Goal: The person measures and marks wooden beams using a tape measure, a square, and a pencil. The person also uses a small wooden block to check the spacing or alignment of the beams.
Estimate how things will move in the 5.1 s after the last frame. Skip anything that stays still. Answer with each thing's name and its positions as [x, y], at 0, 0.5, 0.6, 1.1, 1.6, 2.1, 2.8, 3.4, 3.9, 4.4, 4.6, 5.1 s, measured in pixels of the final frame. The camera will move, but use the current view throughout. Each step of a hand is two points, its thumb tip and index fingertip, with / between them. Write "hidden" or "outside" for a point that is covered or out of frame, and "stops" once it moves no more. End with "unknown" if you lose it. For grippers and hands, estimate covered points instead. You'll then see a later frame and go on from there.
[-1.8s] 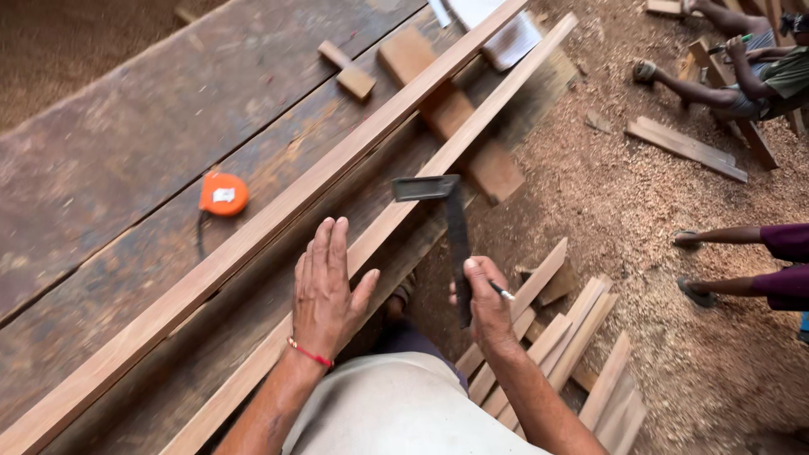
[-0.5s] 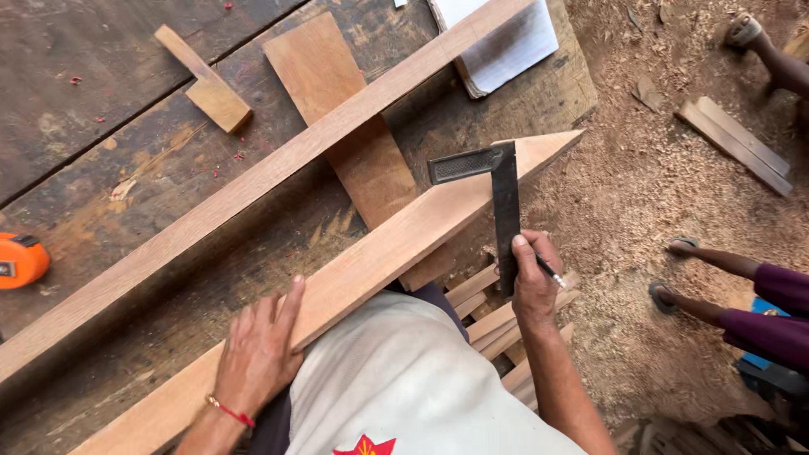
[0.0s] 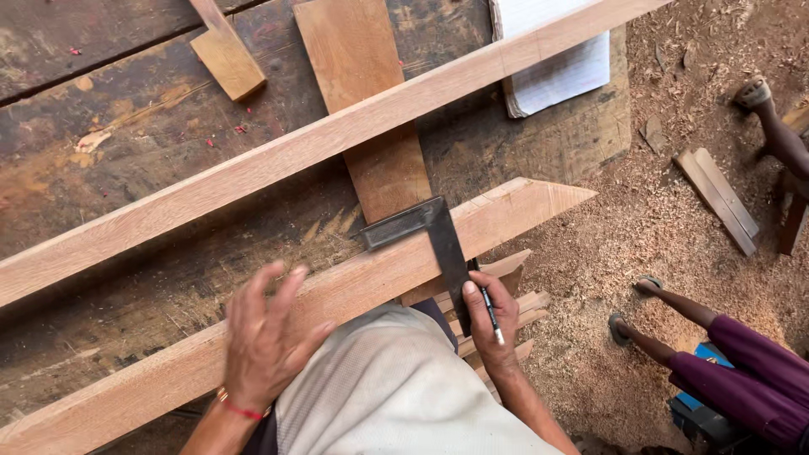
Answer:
metal try square: [445, 243] [436, 241] [437, 242] [436, 244] [438, 242] [441, 243] [452, 236] [451, 237] [482, 217] [454, 245] [442, 258] [456, 274]
black pencil with red tip: [488, 307] [488, 302] [515, 305] [498, 265] [487, 256] [533, 286] [501, 241] [517, 278] [512, 300] [500, 322] [495, 325] [531, 308]
long wooden beam with angled tip: [297, 313] [297, 313] [297, 313] [297, 313] [297, 313] [297, 313] [297, 313] [297, 313] [288, 311] [315, 304] [301, 311] [301, 311]
left hand: [335, 329]/[299, 270] [419, 299]/[430, 232] [419, 297]/[430, 231] [423, 288]/[429, 228] [416, 283]/[430, 226] [419, 287]/[432, 227] [431, 277]/[442, 218] [430, 272]/[443, 218] [337, 324]/[313, 256] [341, 331]/[334, 248] [399, 303]/[391, 231] [424, 287]/[448, 255]
right hand: [468, 284]/[467, 275] [463, 278]/[461, 270] [502, 268]/[485, 259] [474, 250]/[476, 233] [457, 246]/[459, 225] [509, 263]/[504, 253] [478, 232]/[478, 215] [486, 261]/[481, 250] [491, 263]/[478, 270] [478, 290]/[468, 294] [471, 299]/[459, 302] [520, 282]/[494, 273]

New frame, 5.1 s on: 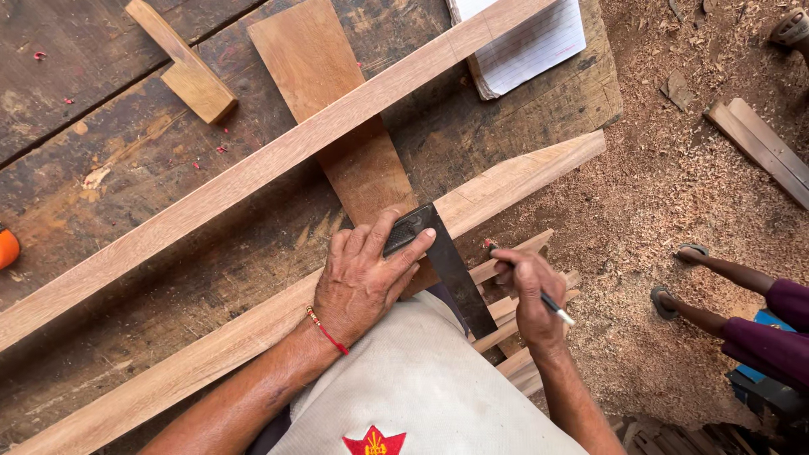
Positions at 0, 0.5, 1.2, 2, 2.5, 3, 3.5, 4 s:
metal try square: [445, 254] [444, 252] [442, 251] [443, 250] [462, 240] [462, 239] [465, 242] [466, 250]
black pencil with red tip: [537, 288] [495, 266] [493, 265] [528, 264] [510, 253] [508, 253] [515, 262] [518, 290]
left hand: [416, 270]/[434, 234] [413, 272]/[432, 235] [411, 269]/[427, 232] [409, 268]/[426, 233] [431, 259]/[445, 221] stops
right hand: [523, 262]/[498, 254] [469, 254]/[467, 237] [465, 255]/[460, 239] [495, 246]/[491, 243] [482, 238]/[482, 225] [481, 240]/[480, 225] [480, 247]/[480, 233] [482, 273]/[475, 269]

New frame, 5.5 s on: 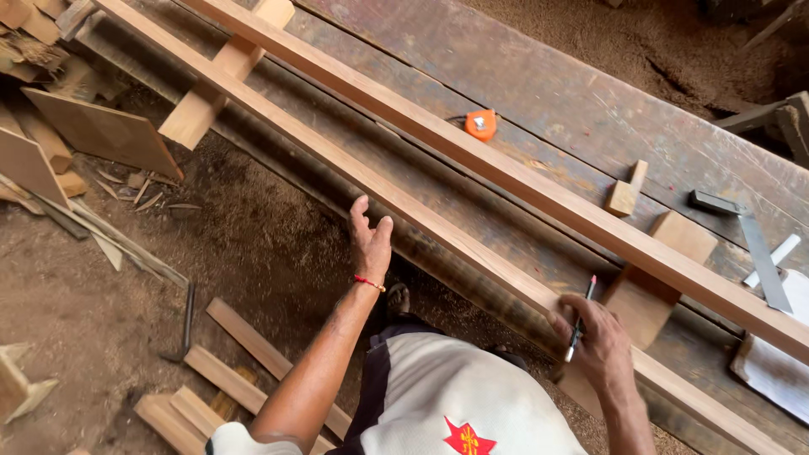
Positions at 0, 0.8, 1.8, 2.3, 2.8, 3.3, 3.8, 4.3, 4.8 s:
black pencil with red tip: [580, 318] [523, 173] [505, 241] [470, 254] [490, 256] [485, 284] [477, 285] [483, 290] [488, 301]
long wooden beam with angled tip: [423, 217] [388, 203] [402, 243] [386, 236] [409, 250] stops
long straight wooden beam: [480, 158] [480, 158] [435, 207] [408, 232] [424, 237] stops
left hand: [387, 218]/[364, 195] [349, 191]/[357, 165] [386, 242]/[404, 188] [384, 249]/[405, 185] [382, 242]/[398, 200] [393, 243]/[402, 199] stops
right hand: [553, 318]/[563, 303] [489, 171]/[514, 155] [472, 241]/[501, 234] [441, 244]/[464, 251] [492, 237]/[487, 230] [481, 262]/[487, 259] [473, 259]/[474, 259] [481, 264]/[482, 264] [487, 276]/[488, 277]

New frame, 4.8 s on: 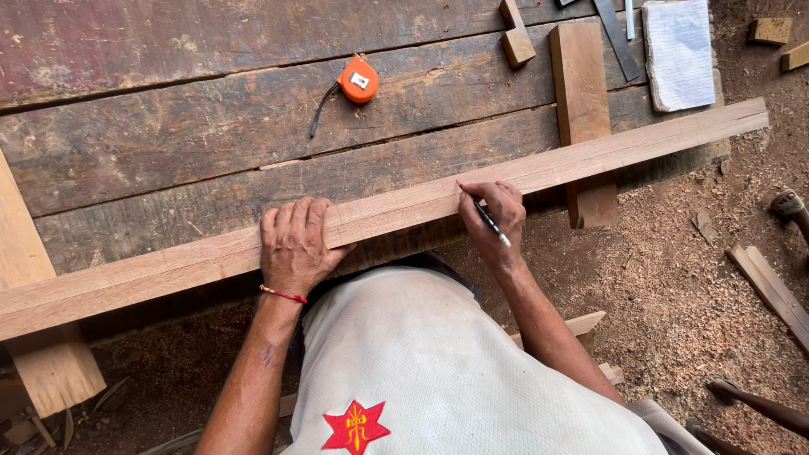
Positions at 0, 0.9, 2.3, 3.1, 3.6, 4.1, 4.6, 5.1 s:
black pencil with red tip: [485, 216] [489, 230] [487, 240] [564, 202] [582, 148] [544, 144] [536, 134] [552, 156]
long wooden beam with angled tip: [367, 226] [367, 226] [367, 226] [367, 226] [367, 226] [367, 226] [367, 226] [327, 228]
long straight wooden beam: [373, 206] [373, 206] [373, 206] [373, 206] [373, 206] [363, 205] [367, 189] [333, 131]
left hand: [358, 249]/[322, 203] [357, 249]/[325, 203] [360, 247]/[327, 202] [372, 254]/[344, 208] [394, 245]/[331, 201] [351, 235]/[313, 217] [345, 200]/[291, 189] [293, 218]/[228, 284]
right hand: [465, 196]/[465, 195] [462, 209]/[463, 206] [457, 212]/[457, 215] [534, 184]/[543, 171] [552, 167]/[551, 150] [531, 169]/[521, 146] [519, 156]/[518, 138] [525, 175]/[519, 149]

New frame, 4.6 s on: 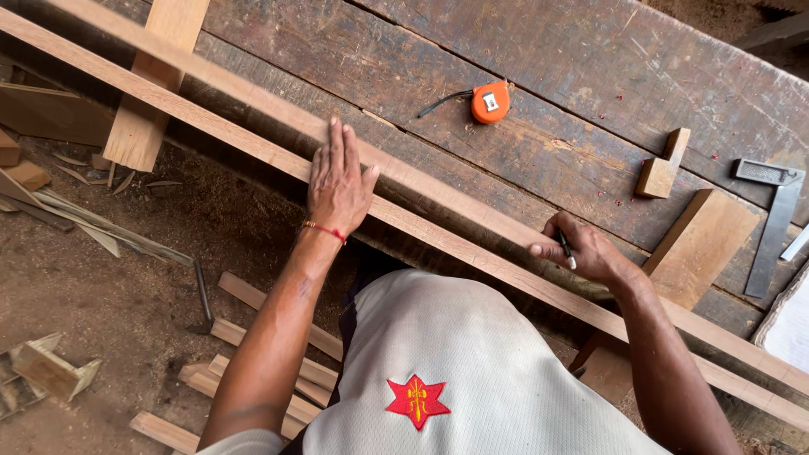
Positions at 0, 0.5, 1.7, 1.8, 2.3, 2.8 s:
black pencil with red tip: [565, 246] [553, 270] [501, 306] [502, 303] [477, 301] [437, 80]
long wooden beam with angled tip: [386, 212] [348, 180] [337, 204] [330, 198] [293, 198] [40, 116]
long straight wooden beam: [411, 178] [428, 116] stops
left hand: [375, 165]/[345, 123] [325, 142]/[247, 148] [283, 163]/[288, 163] [265, 154]/[294, 156] [200, 155]/[263, 135] [208, 150]/[214, 146]
right hand: [532, 250]/[551, 238] [518, 265]/[533, 241] [474, 316]/[500, 282] [470, 318]/[498, 284] [463, 291]/[483, 281] [416, 73]/[423, 45]

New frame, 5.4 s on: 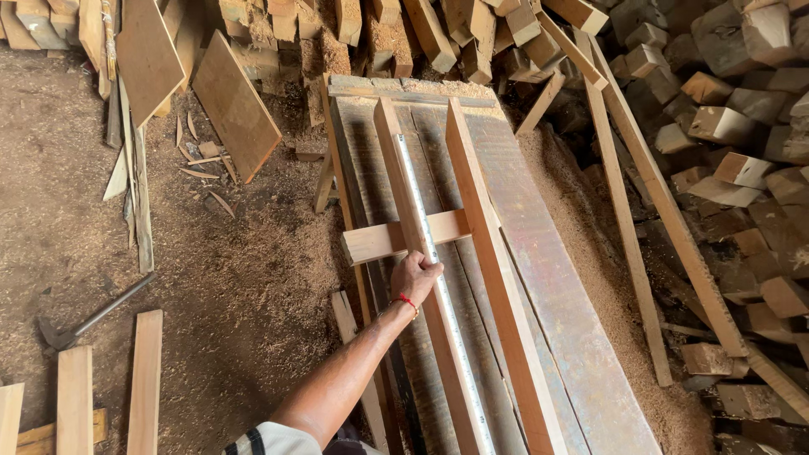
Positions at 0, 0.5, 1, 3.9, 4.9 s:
orange tape measure: [445, 297] [443, 300] [453, 311] outside outside
left hand: [442, 265]/[430, 269] [440, 271]/[427, 277] [447, 278]/[437, 284] [445, 319]/[433, 314] outside

